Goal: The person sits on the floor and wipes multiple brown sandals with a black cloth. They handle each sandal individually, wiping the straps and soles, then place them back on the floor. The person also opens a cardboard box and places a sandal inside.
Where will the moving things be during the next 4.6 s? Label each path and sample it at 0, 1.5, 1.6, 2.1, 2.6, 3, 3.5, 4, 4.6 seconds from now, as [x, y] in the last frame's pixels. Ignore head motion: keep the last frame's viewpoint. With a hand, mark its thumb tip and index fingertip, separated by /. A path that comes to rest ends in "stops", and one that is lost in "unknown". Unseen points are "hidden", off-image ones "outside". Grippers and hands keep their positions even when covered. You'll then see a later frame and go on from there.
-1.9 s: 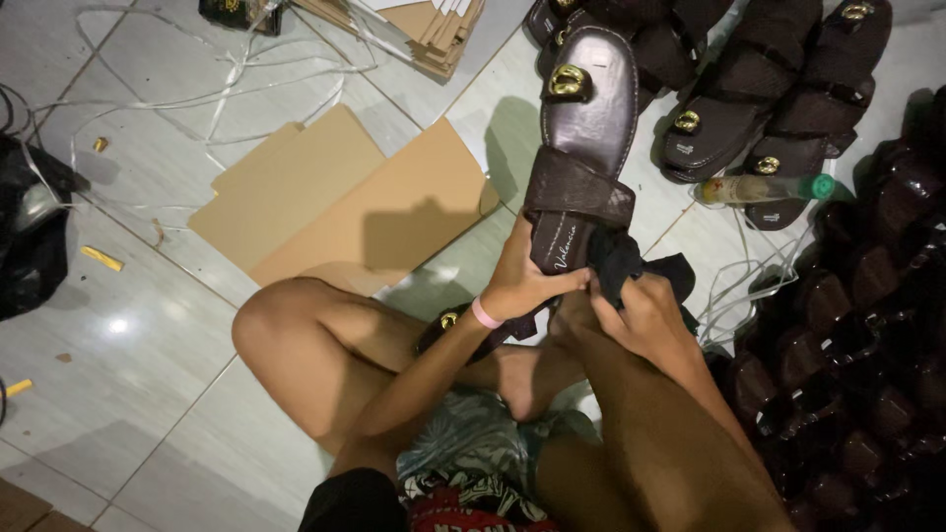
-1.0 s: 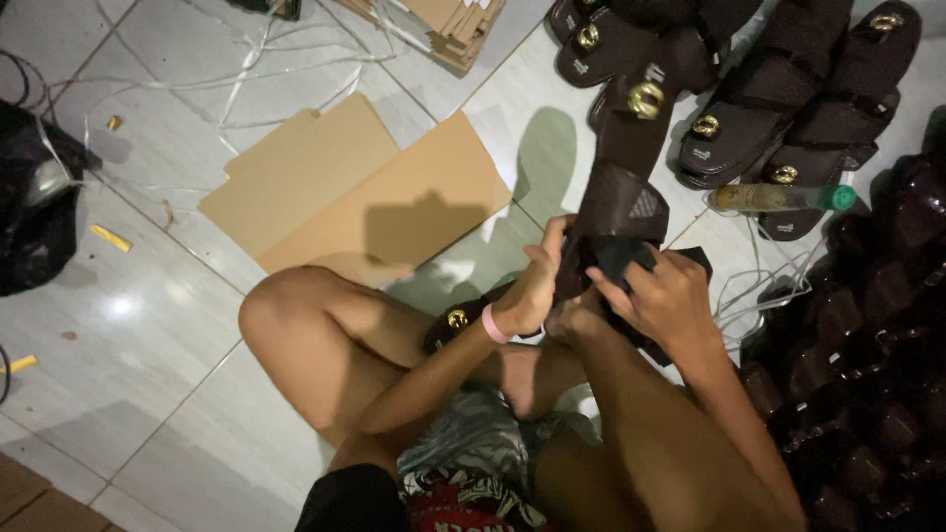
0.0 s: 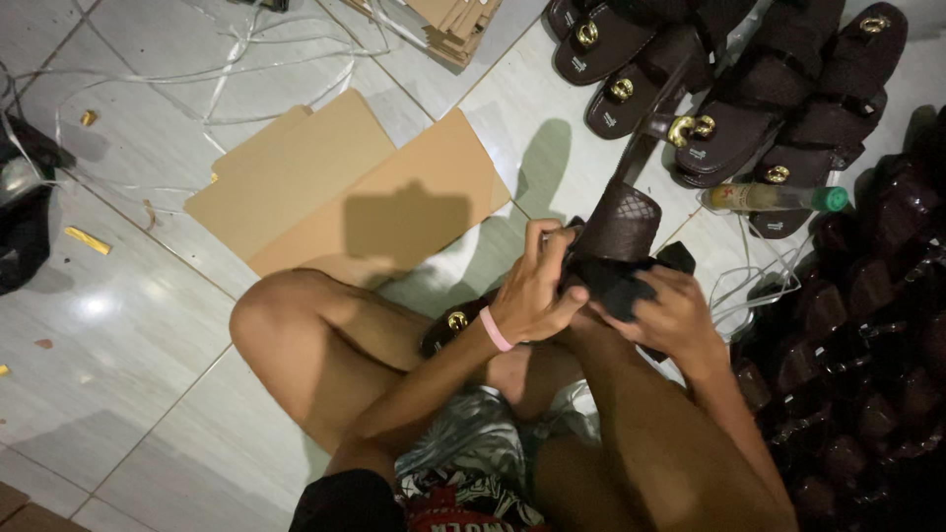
brown sandal with gold toe ring: [630, 195] [649, 231] [652, 242] [638, 260] [635, 257] [636, 255] [640, 250] [600, 174] [582, 173]
black cloth: [628, 281] [715, 260] [697, 284] [672, 263] [729, 259] [706, 266] [720, 254] [652, 264] [629, 272]
left hand: [594, 288]/[575, 230] [587, 289]/[582, 263] [587, 292]/[582, 254] [575, 287]/[583, 269] [573, 281]/[578, 248] [569, 278]/[576, 249] [566, 277]/[573, 245] [518, 216]/[583, 212] [489, 213]/[550, 194]
right hand: [601, 306]/[640, 307] [687, 265]/[724, 260] [660, 299]/[714, 288] [651, 303]/[712, 293] [725, 257]/[743, 257] [698, 246]/[730, 267] [726, 221]/[748, 240] [617, 307]/[646, 307] [577, 341]/[622, 323]

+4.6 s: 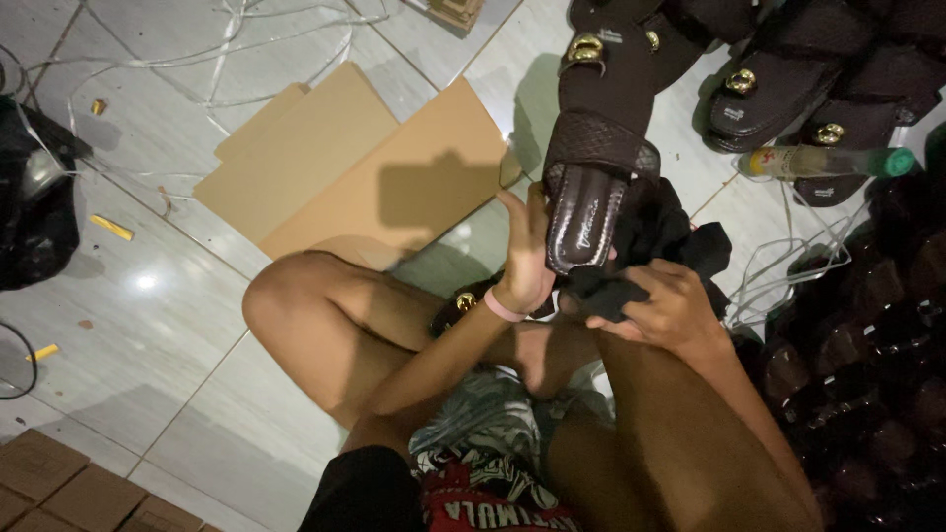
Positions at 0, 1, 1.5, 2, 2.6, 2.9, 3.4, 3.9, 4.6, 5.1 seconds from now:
brown sandal with gold toe ring: [599, 142] [603, 136] [624, 154] [588, 141] [577, 146] stops
brown sandal with gold toe ring: [466, 306] [466, 306] [466, 306] [466, 306] [534, 294] [514, 215] [522, 240] [541, 255] [583, 166] [601, 157]
black cloth: [650, 251] [647, 252] [654, 256] [662, 241] [741, 224] [732, 230] [727, 232] [733, 227] [707, 224] [664, 261]
plastic bottle with green cap: [823, 163] [823, 163] [823, 163] [823, 163] [823, 163] [833, 171] [832, 191] [836, 175] [727, 133] [727, 133]
left hand: [496, 189]/[565, 166] [522, 232]/[572, 186] [514, 220]/[581, 199] [550, 206]/[530, 164] [558, 280]/[565, 215] [467, 243]/[421, 195] [475, 271]/[448, 224] [501, 294]/[501, 250] [527, 223]/[554, 192] [526, 222]/[561, 183]
right hand: [591, 325]/[641, 306] [583, 301]/[638, 291] [586, 298]/[637, 286] [651, 277]/[681, 290] [837, 173]/[918, 175] [836, 163]/[870, 161] [928, 213]/[920, 245] [934, 200]/[922, 189] [736, 197]/[735, 202] [603, 278]/[624, 285]

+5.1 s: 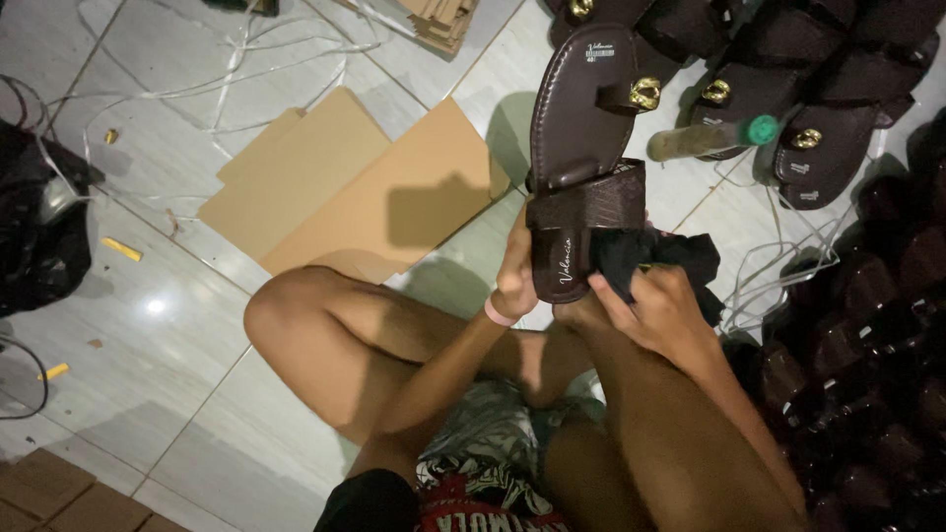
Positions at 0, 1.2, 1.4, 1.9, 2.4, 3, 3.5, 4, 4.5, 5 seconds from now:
brown sandal with gold toe ring: [585, 166] [588, 173] [583, 168] [575, 161] [569, 152] [569, 151] [564, 149] [576, 178] [601, 212] [618, 237]
black cloth: [653, 263] [638, 248] [628, 254] [632, 260] [631, 259] [634, 254] [637, 263] [645, 271] [654, 248] [645, 214]
left hand: [519, 230]/[552, 191] [497, 230]/[563, 198] [498, 223]/[567, 193] [475, 214]/[563, 191] [459, 210]/[557, 191] [455, 201]/[559, 184] [466, 219]/[558, 185] [510, 217]/[550, 185] [582, 279]/[580, 205] [590, 288]/[598, 210]
right hand: [595, 281]/[616, 288] [562, 285]/[617, 274] [563, 305]/[608, 292] [558, 323]/[606, 307] [577, 321]/[630, 307] [595, 296]/[642, 290] [566, 334]/[620, 316] [612, 332]/[666, 318] [631, 303]/[664, 270] [596, 261]/[662, 246]

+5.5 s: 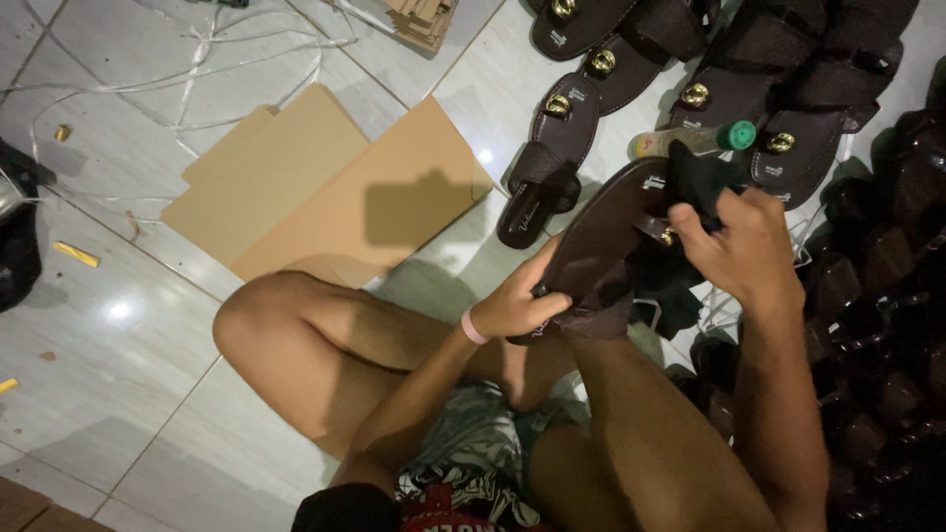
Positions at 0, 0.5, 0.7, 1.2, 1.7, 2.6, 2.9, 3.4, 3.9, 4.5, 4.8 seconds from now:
brown sandal with gold toe ring: [550, 160] [550, 160] [550, 160] [550, 160] [550, 160] [550, 160] [550, 160] [550, 160] [550, 160] [550, 160] [567, 128]
brown sandal with gold toe ring: [597, 251] [592, 254] [594, 255] [579, 248] [578, 245] [533, 212] [395, 168] [474, 264] [491, 244] [531, 258] [538, 187]
black cloth: [689, 207] [686, 245] [683, 239] [643, 248] [656, 256] [619, 256] [617, 263] [621, 260] [621, 264] stops
left hand: [565, 296]/[577, 222] [549, 303]/[573, 231] [560, 301]/[576, 229] [560, 288]/[563, 219] [532, 258]/[563, 225] [474, 219]/[507, 193] [403, 265]/[398, 208] [508, 366]/[506, 325] [508, 311]/[480, 249] [532, 341]/[532, 294] [567, 232]/[550, 186]
right hand: [670, 209]/[701, 220] [676, 260]/[711, 263] [667, 252]/[698, 241] [611, 291]/[645, 273] [626, 279]/[658, 270] [553, 322]/[582, 309] [588, 309]/[597, 314] [603, 301]/[615, 315] [527, 262]/[522, 261] [530, 242]/[506, 232] [553, 240]/[531, 232]

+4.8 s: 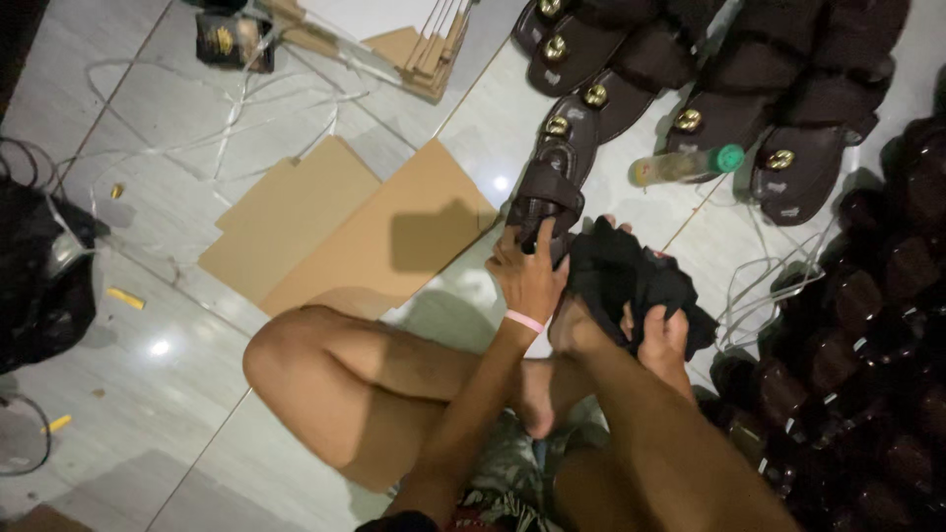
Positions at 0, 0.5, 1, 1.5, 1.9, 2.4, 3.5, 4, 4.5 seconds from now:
brown sandal with gold toe ring: [562, 160] [477, 131] [455, 122] stops
brown sandal with gold toe ring: [541, 214] [539, 215] [549, 195] stops
brown sandal with gold toe ring: hidden outside outside outside [654, 12] [532, 262] [550, 271] [538, 224] [499, 216]
brown sandal with gold toe ring: [573, 44] [573, 44] [573, 44] [589, 6] [590, 39] [506, 365] [405, 422] stops
black cloth: [633, 287] [640, 283] [643, 282] [648, 288] [646, 286] [678, 277] [676, 245] [712, 268] [669, 244]
plastic bottle with green cap: [686, 166] [686, 166] [686, 166] [686, 166] [686, 166] [686, 166] [728, 181] [824, 232] [633, 165]
left hand: [573, 255]/[553, 212] [543, 182]/[519, 133] [573, 39]/outside outside outside [516, 336]/[507, 311] [531, 309]/[530, 276] [534, 270]/[534, 241] [516, 272]/[520, 239]
right hand: [558, 263]/[537, 257] [649, 297]/[641, 313] [625, 319]/[628, 315] [622, 330]/[639, 338] [627, 329]/[637, 335] [709, 256]/[738, 251] [788, 154]/[827, 175] [903, 242]/[904, 241] [668, 195]/[669, 194]

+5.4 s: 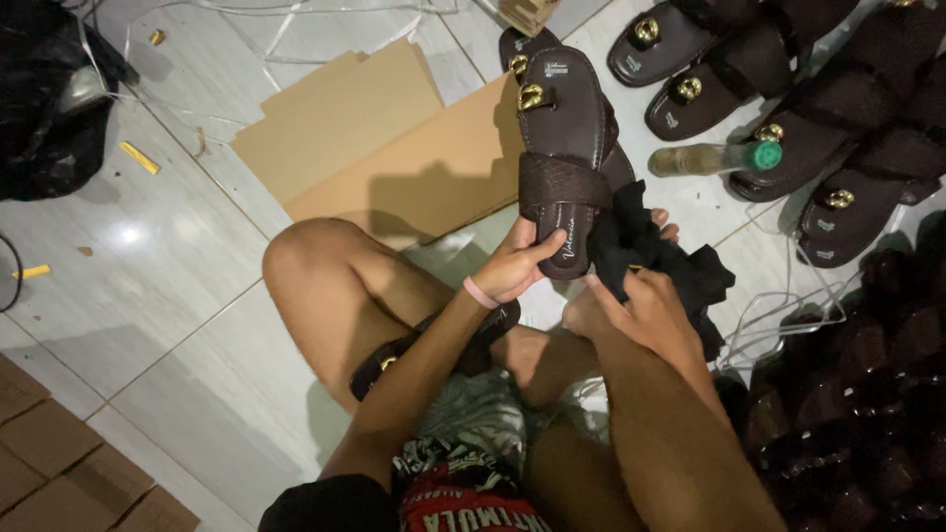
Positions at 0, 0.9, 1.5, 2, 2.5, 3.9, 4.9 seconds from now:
brown sandal with gold toe ring: [562, 163] [586, 170] [584, 177] [584, 180] [575, 169] [607, 197] [620, 221]
black cloth: [653, 259] [652, 257] [654, 254] [654, 256] [653, 257] [671, 230] [677, 240]
left hand: [561, 236]/[566, 200] [555, 226]/[566, 186] [513, 210]/[565, 192] [516, 211]/[565, 189] [498, 204]/[558, 190] [529, 226]/[576, 227] [553, 257]/[587, 238]
right hand: [596, 283]/[606, 277] [589, 269]/[608, 261] [561, 278]/[595, 267] [562, 296]/[590, 281] [562, 310]/[585, 294] [642, 237]/[678, 239] [635, 230]/[664, 243]

